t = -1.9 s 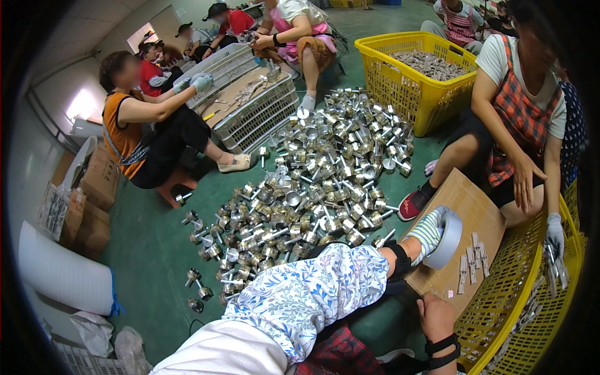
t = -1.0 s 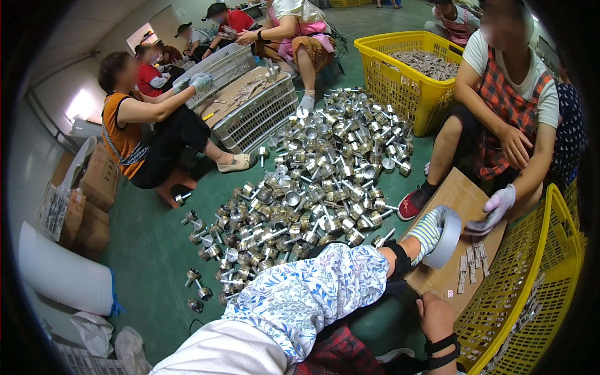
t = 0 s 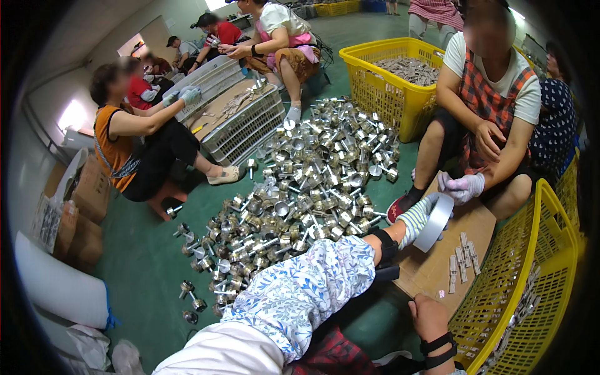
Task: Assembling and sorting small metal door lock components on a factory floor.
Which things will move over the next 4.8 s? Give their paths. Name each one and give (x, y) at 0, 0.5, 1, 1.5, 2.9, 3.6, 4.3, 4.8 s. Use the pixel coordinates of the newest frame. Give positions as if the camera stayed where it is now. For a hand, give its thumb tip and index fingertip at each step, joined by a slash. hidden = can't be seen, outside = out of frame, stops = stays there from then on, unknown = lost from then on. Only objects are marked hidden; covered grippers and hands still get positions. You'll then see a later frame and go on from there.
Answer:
roll of pale tape: (433, 222) (376, 265) (361, 299) (368, 300) stops
small dark cutting blade: hidden hidden (425, 303) (419, 291) (417, 290) stops
left hand: (437, 197)/(447, 201) (382, 264)/(389, 255) (373, 289)/(380, 277) (378, 289)/(381, 277) (370, 283)/(385, 274) stops
right hand: (412, 304)/(420, 305) (409, 314)/(418, 315) (423, 310)/(429, 312) (420, 298)/(426, 300) (418, 295)/(424, 294) stops

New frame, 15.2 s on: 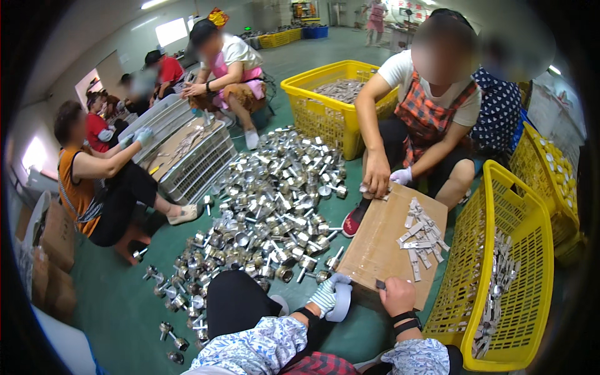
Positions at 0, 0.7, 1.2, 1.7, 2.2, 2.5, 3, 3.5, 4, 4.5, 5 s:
roll of pale tape: (339, 302) (339, 302) (339, 302) (326, 298) (334, 302) stops
left hand: (348, 290)/(347, 279) (351, 289)/(348, 281) (351, 289)/(348, 281) (335, 282)/(333, 274) (341, 273)/(342, 277) (344, 274)/(345, 279) (342, 273)/(342, 278) (345, 276)/(345, 278) (343, 274)/(344, 279) stops

